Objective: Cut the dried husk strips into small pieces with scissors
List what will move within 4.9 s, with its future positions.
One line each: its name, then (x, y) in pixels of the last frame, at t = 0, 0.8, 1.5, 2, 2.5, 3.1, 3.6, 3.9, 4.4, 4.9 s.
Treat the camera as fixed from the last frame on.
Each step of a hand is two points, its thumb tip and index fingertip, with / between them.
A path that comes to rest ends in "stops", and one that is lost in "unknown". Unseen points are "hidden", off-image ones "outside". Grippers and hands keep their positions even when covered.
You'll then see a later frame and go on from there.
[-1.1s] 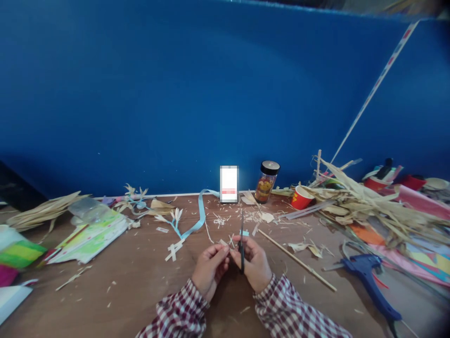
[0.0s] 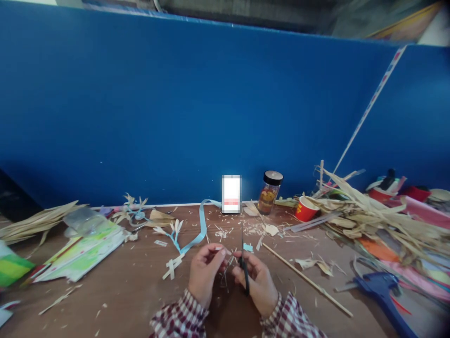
black scissors: (244, 265) (245, 263) (239, 276) (236, 279) (236, 280) (236, 279) (236, 279) (236, 279) (238, 272) (238, 273)
small dried husk strip: (228, 253) (236, 258) (225, 253) stops
left hand: (224, 250)/(223, 249) (231, 258)/(233, 257) (225, 250)/(224, 251) (223, 249)/(223, 251) (224, 249)/(224, 251) (223, 249)/(224, 251) (223, 249)/(224, 251) (224, 250)/(224, 252) (223, 249)/(223, 252) (223, 250)/(221, 255)
right hand: (234, 269)/(234, 256) (235, 271)/(241, 247) (230, 276)/(229, 262) (227, 284)/(223, 269) (227, 283)/(223, 271) (225, 285)/(223, 272) (226, 283)/(223, 271) (227, 279)/(222, 271) (230, 273)/(227, 264) (229, 276)/(225, 267)

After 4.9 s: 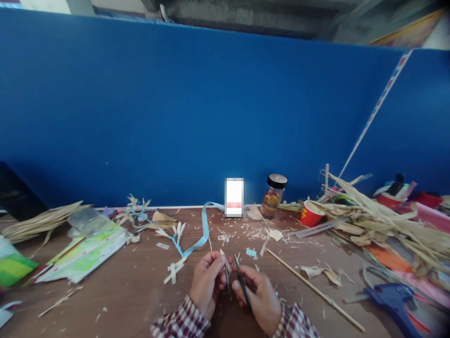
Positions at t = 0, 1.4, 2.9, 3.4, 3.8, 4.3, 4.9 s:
black scissors: (241, 280) (240, 278) (237, 284) (237, 283) (238, 283) (243, 276) (249, 271)
small dried husk strip: (226, 260) (225, 255) (224, 258) (223, 257) (222, 253) (230, 260) (237, 268)
left hand: (226, 255)/(223, 260) (227, 254)/(225, 251) (226, 254)/(225, 262) (225, 253)/(223, 265) (224, 252)/(223, 259) (227, 256)/(224, 257) (237, 265)/(234, 266)
right hand: (232, 283)/(228, 273) (233, 282)/(230, 273) (228, 293)/(224, 281) (229, 292)/(224, 281) (230, 288)/(226, 277) (234, 278)/(231, 267) (236, 275)/(240, 270)

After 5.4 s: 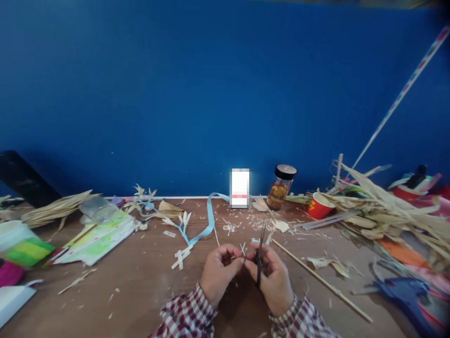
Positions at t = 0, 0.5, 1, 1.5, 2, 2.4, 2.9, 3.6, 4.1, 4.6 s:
black scissors: (259, 258) (257, 260) (264, 252) (247, 271) (243, 276) (244, 275) (243, 276) (243, 273) stops
small dried husk strip: (243, 259) (244, 259) (239, 256) (232, 242) stops
left hand: (246, 259)/(240, 257) (242, 260)/(249, 257) (239, 255)/(242, 256) (233, 244)/(232, 245) stops
right hand: (248, 261)/(252, 245) (250, 262)/(250, 248) (254, 254)/(256, 241) (238, 273)/(234, 264) (235, 279)/(230, 270) (234, 280)/(230, 269) (234, 279)/(231, 270) (235, 277)/(231, 270) stops

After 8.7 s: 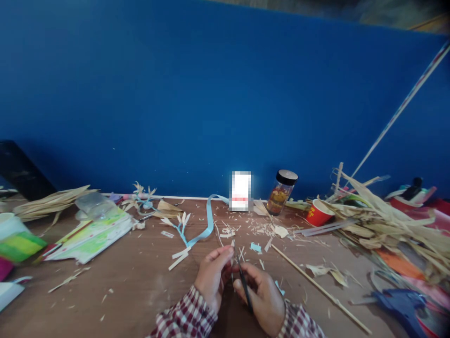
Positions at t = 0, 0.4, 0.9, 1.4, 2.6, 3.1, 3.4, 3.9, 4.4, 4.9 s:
black scissors: (243, 280) (242, 280) (243, 279) (242, 278) (243, 277) (247, 270) (248, 268) (247, 268) (260, 261) (260, 262)
small dried husk strip: (233, 247) (233, 247) (233, 246) (233, 246) (232, 247) (230, 246) (227, 244) (182, 235) (198, 231) (231, 232)
left hand: (232, 250)/(232, 249) (233, 249)/(232, 249) (234, 250)/(232, 250) (233, 250)/(232, 249) (232, 248)/(231, 249) (230, 248)/(228, 247) (227, 249)/(225, 243) (184, 240)/(182, 233) (201, 233)/(200, 230) (231, 235)/(231, 236)
right hand: (233, 285)/(231, 274) (234, 285)/(230, 274) (233, 284)/(230, 274) (234, 283)/(230, 274) (234, 282)/(231, 274) (240, 271)/(236, 265) (242, 270)/(238, 262) (240, 273)/(236, 262) (253, 262)/(249, 253) (254, 266)/(250, 253)

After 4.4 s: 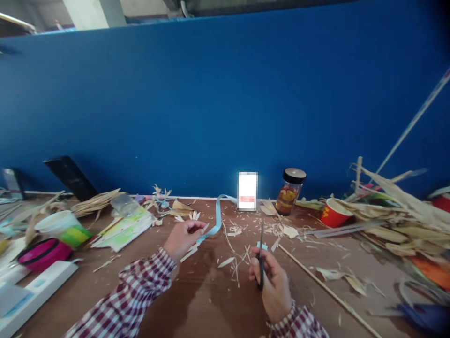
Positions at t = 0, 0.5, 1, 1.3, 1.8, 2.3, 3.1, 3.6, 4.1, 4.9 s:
black scissors: (261, 258) (261, 259) (260, 258) (258, 260) (256, 263) (255, 263) (259, 263) (276, 258) (276, 256) (265, 258)
small dried husk strip: (205, 228) (235, 230) (229, 257) (227, 257) (230, 259) (231, 251) (250, 250) (288, 230) (309, 257) (306, 255)
petal-shaped husk piece: (226, 262) (226, 262) (226, 262) (229, 262) (231, 259) (232, 253) (251, 251) (290, 231) (312, 258) (308, 257)
left hand: (206, 230)/(207, 228) (235, 233)/(236, 234) (227, 263)/(230, 260) (228, 264)/(226, 260) (227, 260)/(227, 263) (233, 255)/(229, 253) (253, 248)/(249, 247) (296, 233)/(294, 233) (312, 253)/(314, 251) (213, 238)/(214, 230)
right hand: (253, 258)/(251, 251) (254, 263)/(252, 251) (254, 260)/(251, 251) (251, 261)/(250, 251) (250, 262)/(248, 252) (249, 262)/(247, 253) (251, 267)/(252, 250) (272, 260)/(269, 246) (276, 259)/(270, 245) (258, 261)/(260, 245)

